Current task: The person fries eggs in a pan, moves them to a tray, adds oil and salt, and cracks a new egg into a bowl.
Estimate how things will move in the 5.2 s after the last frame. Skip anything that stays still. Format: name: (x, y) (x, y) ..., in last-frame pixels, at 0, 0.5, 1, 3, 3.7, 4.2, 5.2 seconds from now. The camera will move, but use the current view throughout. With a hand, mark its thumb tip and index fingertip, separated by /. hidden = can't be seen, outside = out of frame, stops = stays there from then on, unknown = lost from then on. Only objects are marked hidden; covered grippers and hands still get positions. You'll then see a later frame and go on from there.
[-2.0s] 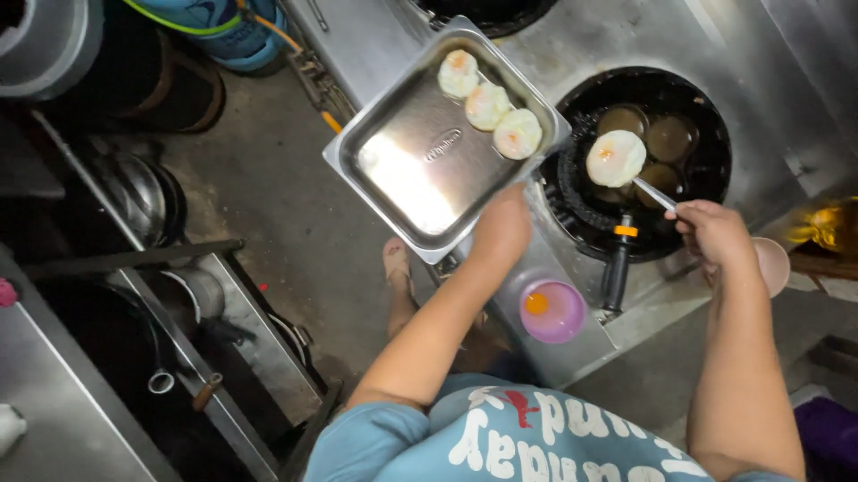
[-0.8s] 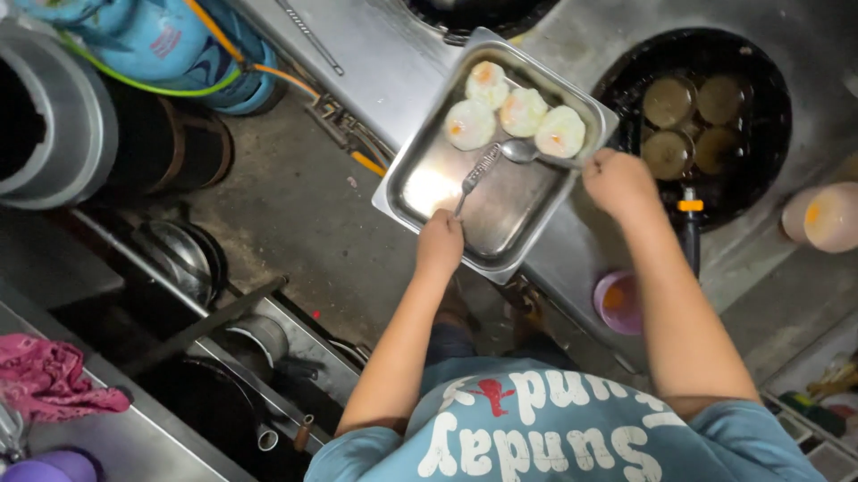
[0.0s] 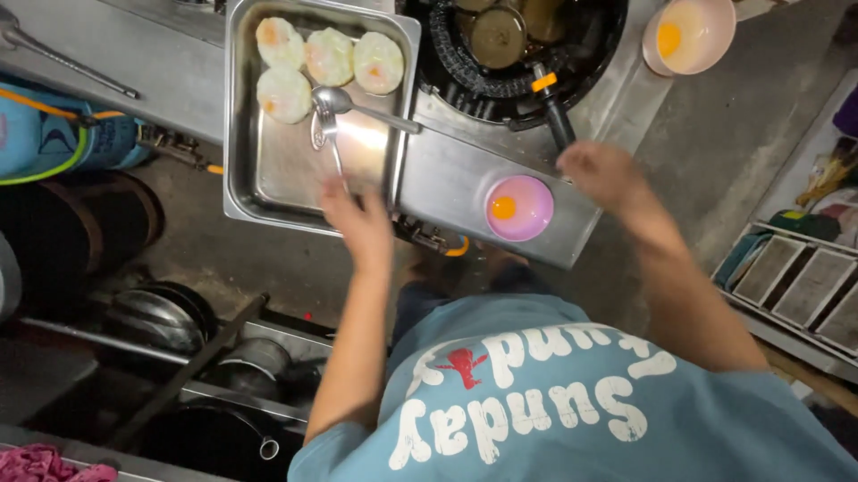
small purple bowl: (519, 209) (535, 195) (608, 21) (476, 222) (461, 248) stops
plastic bottle of cooking oil: outside outside outside outside (658, 45) (646, 47) (652, 33)
left hand: (368, 188)/(342, 175) (509, 208)/(501, 180) (500, 172)/(491, 159) (460, 225)/(442, 195) (446, 250)/(429, 222) stops
right hand: (562, 163)/(560, 159) (558, 190)/(550, 168) (643, 24)/(644, 10) outside outside outside outside

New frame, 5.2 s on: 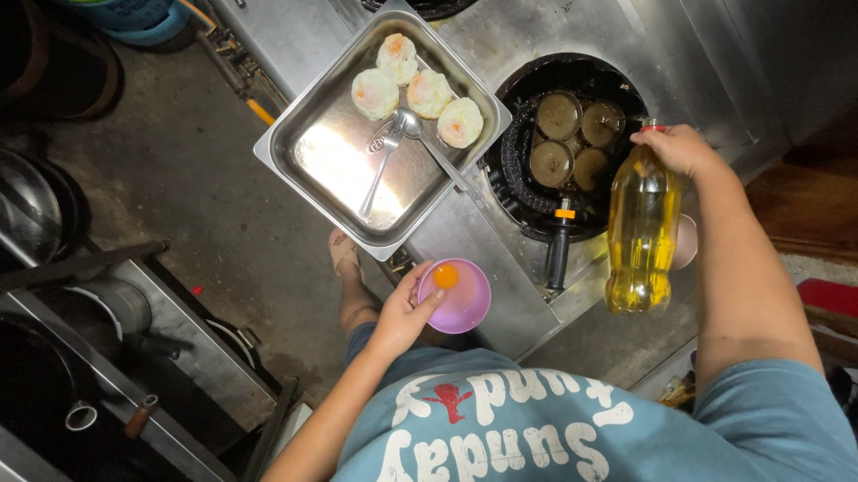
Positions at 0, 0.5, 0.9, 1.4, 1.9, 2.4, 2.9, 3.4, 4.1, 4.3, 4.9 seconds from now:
small purple bowl: (454, 296) (455, 296) (454, 297) (445, 296) (446, 295) (446, 293) (449, 293) (452, 295) (455, 316) (453, 319) (450, 321)
plastic bottle of cooking oil: (643, 222) (660, 206) (636, 220) (614, 219) (619, 213) (621, 208) (624, 202) (616, 225) (599, 260) (604, 259) (606, 255)
left hand: (442, 293)/(431, 263) (442, 293)/(432, 263) (442, 295)/(432, 264) (432, 294)/(424, 264) (432, 292)/(424, 263) (434, 291)/(425, 262) (436, 291)/(426, 261) (440, 293)/(431, 263) (443, 314)/(435, 282) (442, 317)/(433, 285) (439, 321)/(429, 287)
right hand: (632, 134)/(639, 151) (686, 116)/(685, 127) (632, 132)/(633, 149) (590, 130)/(609, 162) (591, 128)/(605, 158) (595, 122)/(610, 147) (602, 116)/(613, 137) (606, 145)/(608, 164) (575, 183)/(590, 206) (575, 181)/(584, 198) (570, 182)/(596, 213)

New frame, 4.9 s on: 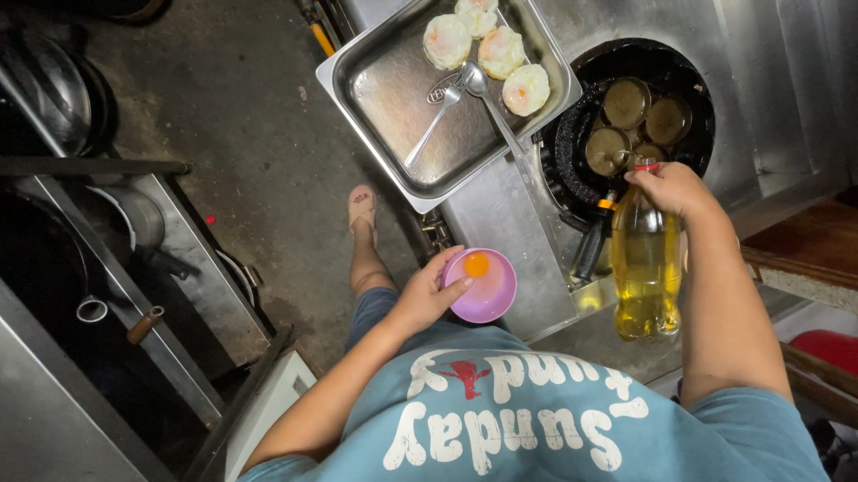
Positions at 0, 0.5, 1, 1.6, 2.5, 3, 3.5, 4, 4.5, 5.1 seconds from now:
small purple bowl: (480, 285) (480, 287) (482, 286) (493, 284) (596, 224) (658, 123) (655, 81) (640, 84) (648, 84) (673, 90)
plastic bottle of cooking oil: (646, 252) (647, 250) (660, 265) (705, 248) outside outside stops
left hand: (470, 282)/(463, 249) (469, 283)/(464, 250) (473, 282)/(467, 250) (486, 277)/(478, 244) (586, 196)/(574, 177) (655, 99)/(624, 77) (659, 64)/(642, 35) (652, 74)/(638, 40) (661, 82)/(649, 42) (665, 113)/(683, 61)
right hand: (627, 171)/(645, 208) (653, 165)/(660, 186) (678, 182)/(681, 201) (775, 173)/(778, 187) unknown

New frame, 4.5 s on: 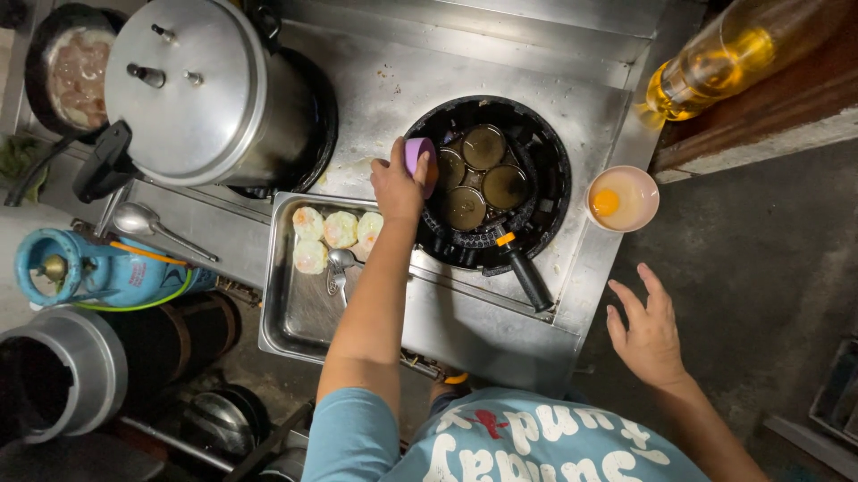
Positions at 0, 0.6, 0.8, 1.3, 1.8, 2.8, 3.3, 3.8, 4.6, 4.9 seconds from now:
small purple bowl: (421, 166) (430, 160) (436, 161) (448, 161) (439, 163) (453, 163) (431, 228) (462, 345) stops
left hand: (429, 154)/(401, 140) (451, 167)/(422, 137) (462, 175)/(438, 139) (474, 181)/(451, 144) (463, 181)/(436, 144) (475, 188)/(453, 149) (398, 228)/(400, 228) (443, 341)/(430, 329) (380, 416)/(369, 410) (388, 407)/(383, 400)
right hand: (613, 308)/(613, 284) (617, 316)/(617, 291) (616, 317)/(615, 293) (521, 301)/(539, 272) (516, 285)/(534, 267) (513, 291)/(535, 261) (537, 297)/(550, 270) (519, 313)/(520, 296) (643, 214)/(675, 212) (636, 216)/(640, 212)

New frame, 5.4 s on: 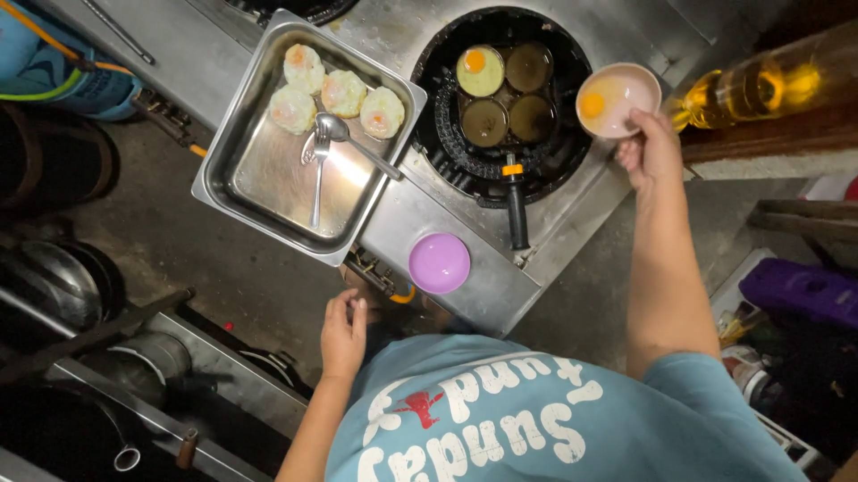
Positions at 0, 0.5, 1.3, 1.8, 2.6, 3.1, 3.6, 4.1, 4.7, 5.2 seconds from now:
small pale pink bowl: (618, 100) (577, 39) (571, 45) (554, 38) (626, 55) (505, 289) hidden hidden hidden hidden
left hand: (361, 302)/(354, 294) (363, 309)/(360, 300) (365, 311)/(361, 301) (367, 311)/(364, 301) (365, 353)/(357, 349) (361, 391)/(353, 378) (340, 441)/(328, 428) outside outside outside
right hand: (632, 110)/(638, 114) (594, 38)/(608, 28) (573, 44)/(595, 20) (550, 70)/(572, 14) (641, 70)/(650, 73) (517, 294)/(532, 279) (445, 256)/(444, 264) (368, 356)/(348, 337) (322, 412)/(310, 398) (299, 382)/(292, 366)

